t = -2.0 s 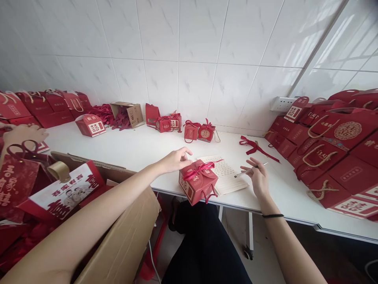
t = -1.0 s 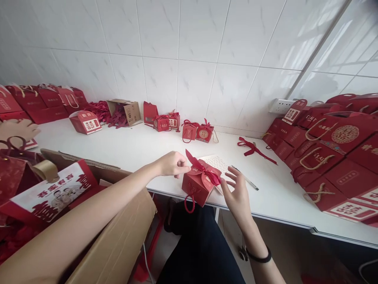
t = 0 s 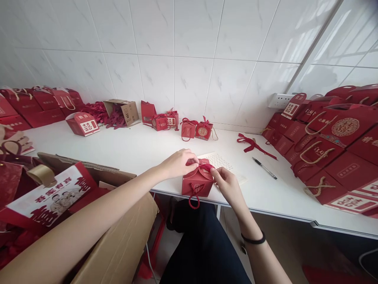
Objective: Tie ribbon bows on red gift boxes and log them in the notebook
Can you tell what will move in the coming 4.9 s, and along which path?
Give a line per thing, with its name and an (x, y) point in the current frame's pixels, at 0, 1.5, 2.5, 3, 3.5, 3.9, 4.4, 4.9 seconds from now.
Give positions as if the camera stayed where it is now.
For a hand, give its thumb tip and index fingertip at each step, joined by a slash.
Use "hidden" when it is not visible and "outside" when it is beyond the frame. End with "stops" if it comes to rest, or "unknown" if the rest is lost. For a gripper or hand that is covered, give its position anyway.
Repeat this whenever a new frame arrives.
red gift box with ribbon: (197, 179) (197, 180) (199, 177) (197, 177) (194, 183) (201, 186) stops
left hand: (197, 164)/(197, 166) (198, 169)/(195, 170) (188, 145)/(186, 151) (175, 142)/(172, 139) (195, 170)/(187, 168) (199, 168)/(185, 177) (196, 173)/(186, 174) (196, 174)/(186, 176)
right hand: (211, 167)/(214, 178) (214, 181)/(218, 189) (212, 166)/(211, 171) (212, 170)/(214, 174) (213, 172)/(219, 177) (213, 170)/(219, 184) (218, 170)/(223, 183) (217, 172)/(225, 184)

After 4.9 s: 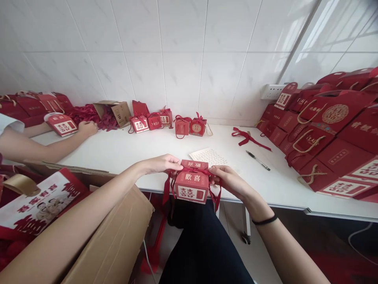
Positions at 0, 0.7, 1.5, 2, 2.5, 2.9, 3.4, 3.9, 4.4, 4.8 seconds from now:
red gift box with ribbon: (193, 182) (194, 181) (193, 167) (189, 159) (187, 159) (193, 176) (194, 173) (195, 175) (194, 174) (192, 169)
left hand: (187, 172)/(178, 175) (184, 172)/(172, 173) (165, 132)/(158, 143) (179, 100)/(188, 106) (155, 103)/(153, 119) (187, 174)/(177, 180) (185, 165)/(174, 176) (182, 169)/(172, 178) (182, 168)/(169, 176) (183, 160)/(174, 170)
right hand: (208, 169)/(218, 180) (211, 171)/(220, 183) (232, 123)/(229, 133) (218, 104)/(206, 109) (236, 103)/(234, 129) (204, 167)/(213, 179) (205, 170)/(213, 182) (208, 168)/(215, 183) (208, 166)/(215, 181) (196, 157)/(190, 163)

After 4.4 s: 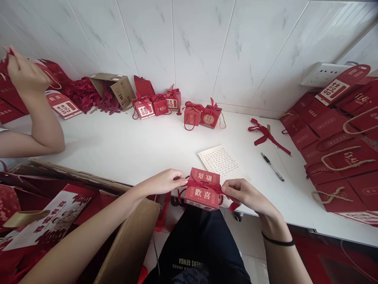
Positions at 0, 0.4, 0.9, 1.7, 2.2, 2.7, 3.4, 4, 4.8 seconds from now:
left hand: (191, 180)/(177, 185) (193, 176)/(183, 184) (190, 183)/(193, 184) (209, 174)/(211, 179) (202, 170)/(202, 171) (199, 179)/(201, 178) (205, 175)/(205, 177) (202, 173)/(203, 175) (197, 170)/(198, 168)
right hand: (221, 187)/(225, 198) (210, 181)/(201, 183) (207, 178)/(200, 176) (207, 180)/(202, 180) (206, 177)/(210, 176) (206, 175)/(209, 177) (209, 175)/(209, 177) (213, 176)/(210, 176) (217, 182)/(213, 182)

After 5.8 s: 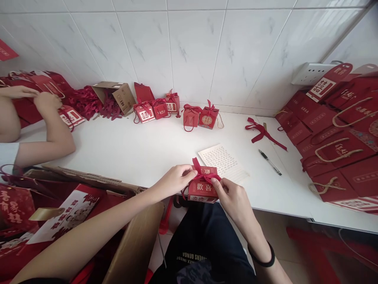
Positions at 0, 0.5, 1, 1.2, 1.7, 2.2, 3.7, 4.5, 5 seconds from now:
left hand: (200, 171)/(194, 181) (198, 174)/(192, 184) (196, 174)/(186, 182) (195, 175)/(185, 182) (206, 176)/(202, 178) (206, 178)/(204, 179) (208, 178)/(209, 172) (193, 174)/(185, 180) (201, 182)/(191, 166)
right hand: (215, 177)/(225, 196) (215, 175)/(222, 189) (221, 173)/(225, 186) (221, 173)/(226, 186) (203, 159)/(205, 164) (202, 156)/(205, 163) (218, 172)/(226, 187) (219, 176)/(222, 190) (224, 173)/(220, 168)

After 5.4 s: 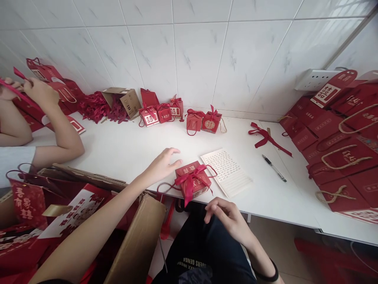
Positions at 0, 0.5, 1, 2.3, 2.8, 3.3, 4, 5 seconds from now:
red gift box with ribbon: (193, 180) (195, 182) (197, 183) (197, 183) (198, 182) (199, 181) (200, 180) (202, 181)
left hand: (181, 161)/(180, 153) (190, 172)/(193, 175) (195, 178)/(196, 179) (196, 177)/(195, 175) (187, 167)/(185, 174) (188, 170)/(186, 177) (195, 171)/(191, 174) (192, 172)/(185, 179)
right hand: (212, 203)/(208, 211) (189, 195)/(181, 193) (193, 197)/(184, 198) (220, 184)/(217, 199) (207, 168)/(213, 179) (214, 169)/(215, 180) (196, 193)/(190, 194) (219, 169)/(224, 184)

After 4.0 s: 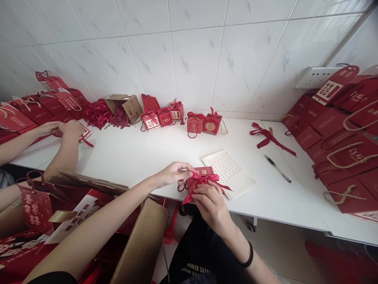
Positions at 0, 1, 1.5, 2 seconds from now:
red gift box with ribbon: (201, 183) (204, 184) (204, 185) (212, 174)
left hand: (196, 174)/(192, 177) (193, 175)/(186, 183) (192, 173)/(187, 182) (208, 185)/(211, 186)
right hand: (197, 197)/(192, 197) (220, 171)/(226, 187) (222, 176)/(223, 176) (210, 189)/(228, 165)

